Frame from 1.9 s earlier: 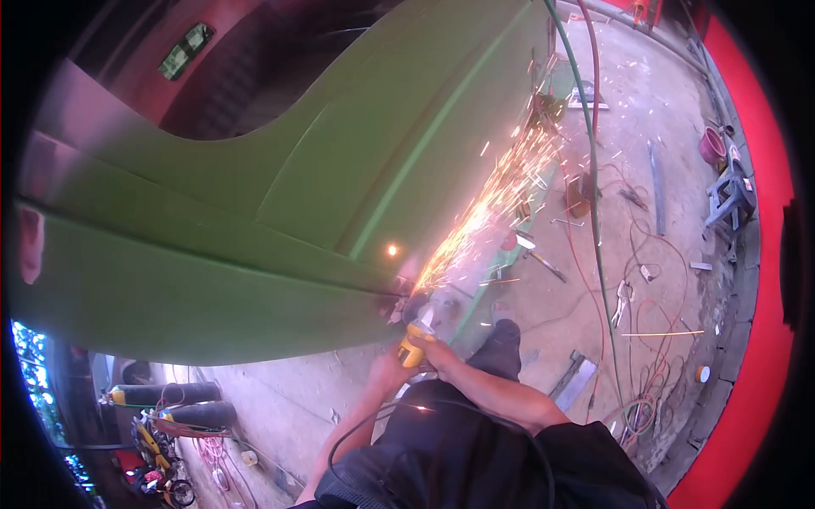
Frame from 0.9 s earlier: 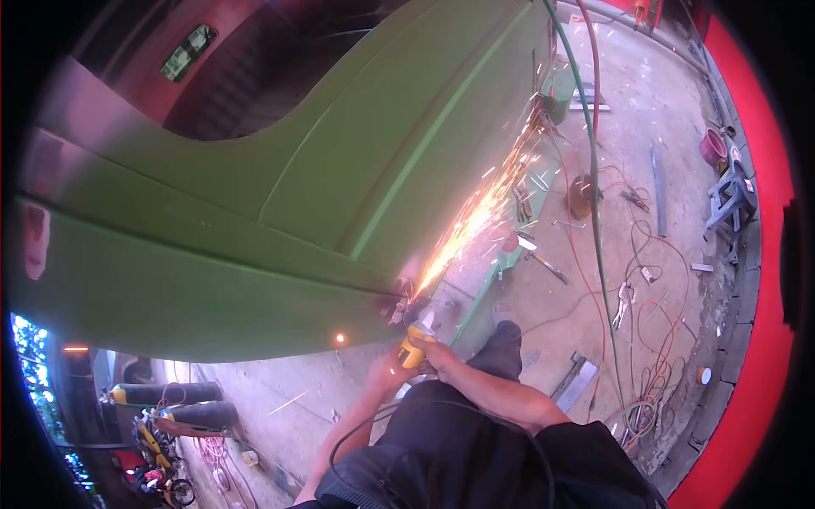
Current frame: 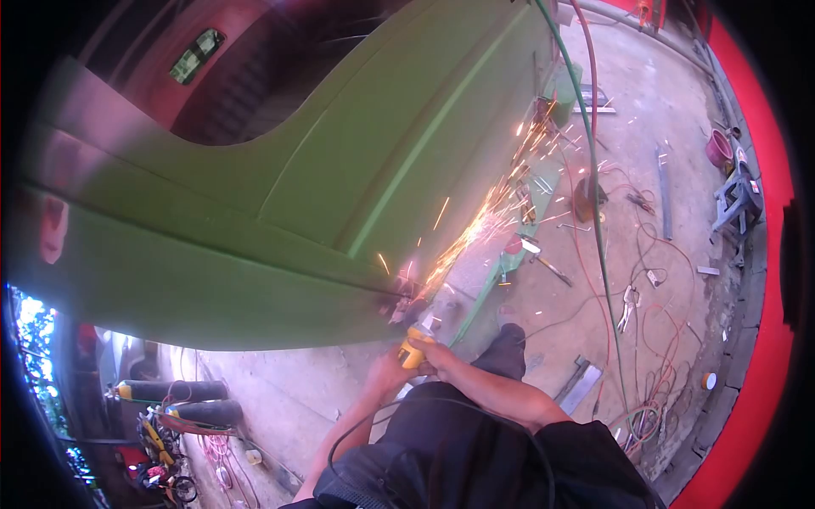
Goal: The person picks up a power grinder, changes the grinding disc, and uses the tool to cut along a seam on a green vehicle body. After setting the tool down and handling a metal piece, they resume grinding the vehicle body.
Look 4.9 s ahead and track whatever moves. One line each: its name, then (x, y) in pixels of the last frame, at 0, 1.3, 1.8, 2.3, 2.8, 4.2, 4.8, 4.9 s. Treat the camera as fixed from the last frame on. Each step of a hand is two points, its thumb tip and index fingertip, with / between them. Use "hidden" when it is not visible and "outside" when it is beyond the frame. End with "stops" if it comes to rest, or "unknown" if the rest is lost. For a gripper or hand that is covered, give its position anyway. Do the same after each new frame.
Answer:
yellow angle grinder: (415, 345) (419, 346) (434, 371) (439, 357) (424, 344) (425, 338) stops
dark grey grinding disc: (416, 310) (414, 310) (425, 331) (423, 326) (410, 313) (410, 308) stops
left hand: (417, 367)/(400, 340) (425, 370)/(407, 345) (445, 391)/(423, 367) (457, 374)/(429, 358) (437, 360)/(411, 342) (436, 357)/(411, 336) stops
right hand: (409, 337)/(410, 341) (421, 345)/(429, 347) (195, 222)/(185, 109) (182, 239)/(201, 139) (183, 241)/(198, 128) (182, 239)/(204, 118) stops

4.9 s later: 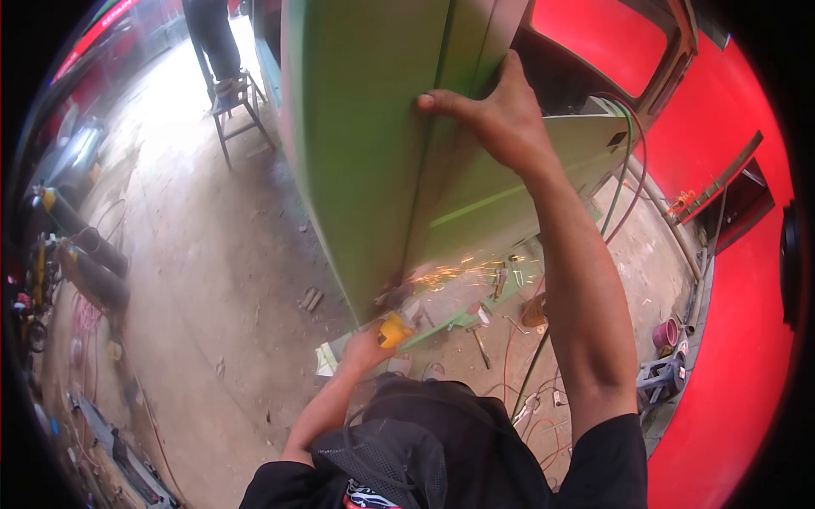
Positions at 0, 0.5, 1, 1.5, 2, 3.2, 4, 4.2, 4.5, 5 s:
yellow angle grinder: (395, 330) (394, 330) (394, 329) (394, 329) (398, 330) (395, 329) (415, 344) (433, 354) (477, 346) (512, 318)
dark grey grinding disc: (397, 296) (397, 298) (396, 297) (398, 298) (403, 297) (399, 298) (423, 310) (440, 306) (467, 300) (504, 275)
left hand: (394, 347)/(382, 318) (392, 349)/(380, 321) (393, 348)/(380, 319) (394, 348)/(380, 321) (402, 348)/(386, 318) (400, 348)/(383, 318) (424, 363)/(407, 335) (446, 363)/(427, 339) (489, 351)/(470, 335) (520, 312)/(508, 308)

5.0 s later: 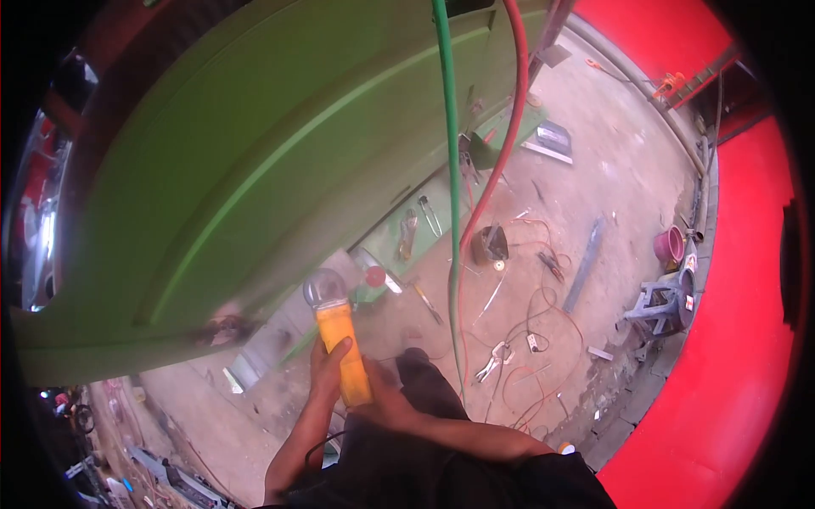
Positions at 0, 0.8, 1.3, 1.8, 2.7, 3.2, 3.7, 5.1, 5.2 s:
yellow angle grinder: (341, 346) (332, 393) (361, 406) (390, 394) (382, 370) (389, 394) (405, 408) (399, 422) (424, 423)
dark grey grinding disc: (323, 289) (347, 357) (380, 364) (401, 354) (396, 339) (391, 363) (406, 375) (364, 378) (378, 376)
left hand: (348, 339)/(342, 328) (338, 411)/(335, 386) (368, 421)/(363, 392) (398, 410)/(390, 387) (387, 384)/(379, 366) (396, 406)/(387, 393) (415, 415)/(409, 407) (421, 425)/(393, 407) (448, 426)/(414, 402)
right hand: (351, 407)/(369, 351) outside (446, 501)/(461, 479) (493, 422)/(497, 415) (499, 425)/(501, 423) (526, 401)/(527, 400) (538, 398)/(537, 397) (495, 410)/(492, 376) (492, 430)/(494, 375)

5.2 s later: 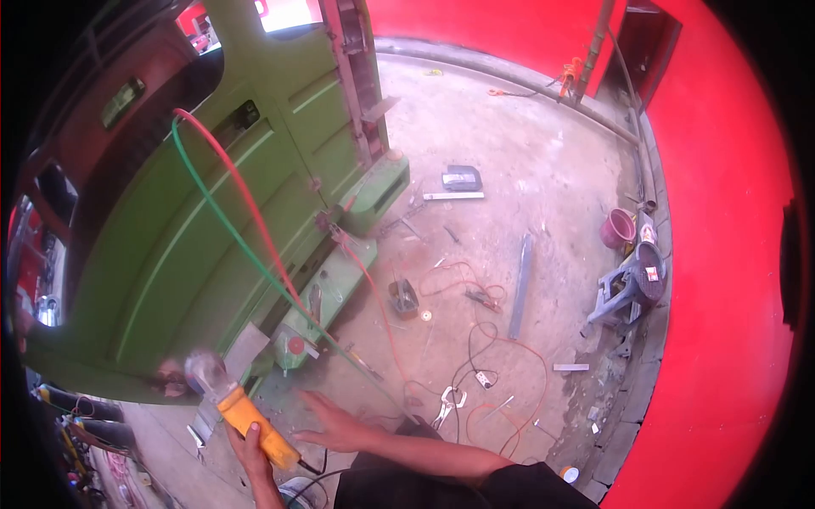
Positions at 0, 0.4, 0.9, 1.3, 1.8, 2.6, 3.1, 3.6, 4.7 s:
yellow angle grinder: (244, 417) (297, 366) (402, 424) (407, 441) (398, 445) (384, 444) (363, 443) (354, 425) (375, 418)
dark grey grinding disc: (200, 370) (243, 337) (348, 396) (357, 409) (359, 396) (338, 408) (308, 408) (289, 377) (299, 327)
left hand: (259, 421)/(242, 403) (332, 411)/(296, 371) (358, 419)/(354, 371) (374, 426)/(356, 380) (383, 410)/(367, 373) (335, 420)/(322, 402) (313, 415)/(304, 399) (285, 372)/(284, 372) (309, 347)/(300, 339)
right hand: (301, 432)/(301, 387) (289, 378)/(304, 308) (382, 383)/(362, 394) (388, 399)/(370, 425) (384, 390)/(365, 419) (379, 393)/(350, 421) (362, 392)/(334, 420) (354, 393)/(339, 417) (379, 394)/(368, 405)

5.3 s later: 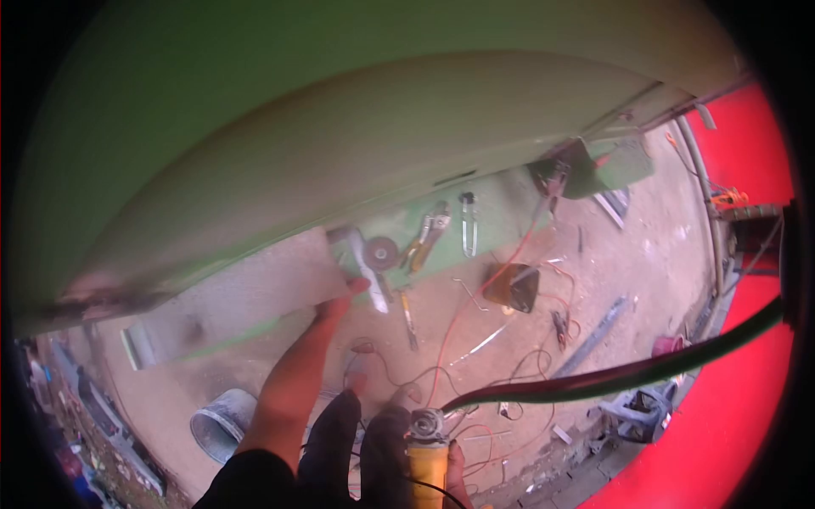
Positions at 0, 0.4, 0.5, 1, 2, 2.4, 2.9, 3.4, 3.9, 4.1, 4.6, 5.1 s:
yellow angle grinder: (427, 463) (431, 495) (433, 507) outside outside outside outside outside outside outside stops
red sanding disc: (357, 285) (389, 429) (417, 467) outside outside outside outside outside outside outside outside outside
left hand: (353, 281)/(341, 272) (371, 434)/(375, 433) (392, 477)/(390, 475) outside outside outside outside outside unknown
right hand: (456, 434)/(418, 434) (461, 453)/(411, 458) (465, 464)/(412, 470) outside outside outside outside outside outside outside stops

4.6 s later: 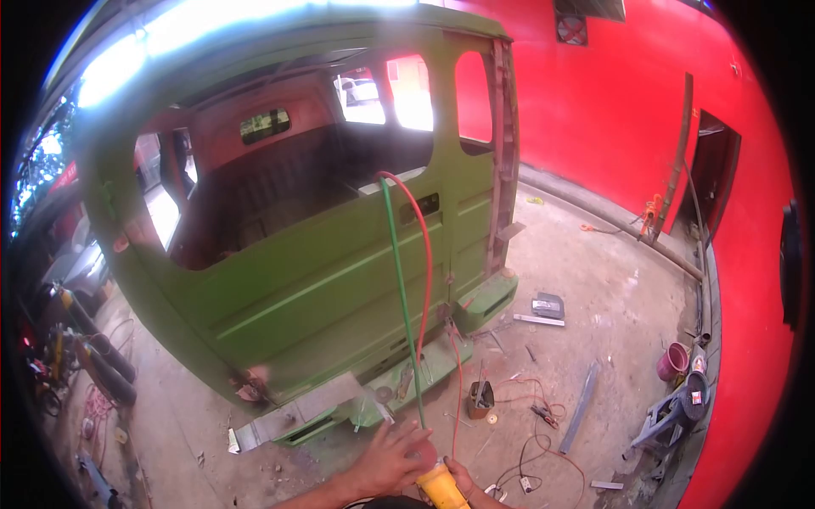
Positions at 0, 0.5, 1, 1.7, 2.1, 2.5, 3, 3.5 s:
yellow angle grinder: (441, 487) (440, 486) (444, 487) (438, 490) (389, 424) (330, 411) (302, 414) (297, 419)
red sanding disc: (422, 456) (421, 457) (424, 463) (416, 468) (378, 380) (346, 387) (317, 401) (311, 404)
left hand: (415, 469)/(421, 457) (412, 466)/(418, 452) (434, 473)/(436, 442) (408, 486)/(423, 447) (377, 456)/(377, 416) (323, 429)/(319, 404) (296, 428)/(291, 406) (297, 430)/(287, 406)
right hand: (449, 453)/(415, 476) (449, 453)/(416, 476) (448, 454)/(416, 479) (445, 456)/(417, 481) (392, 397)/(402, 370) (357, 435)/(376, 428) outside outside

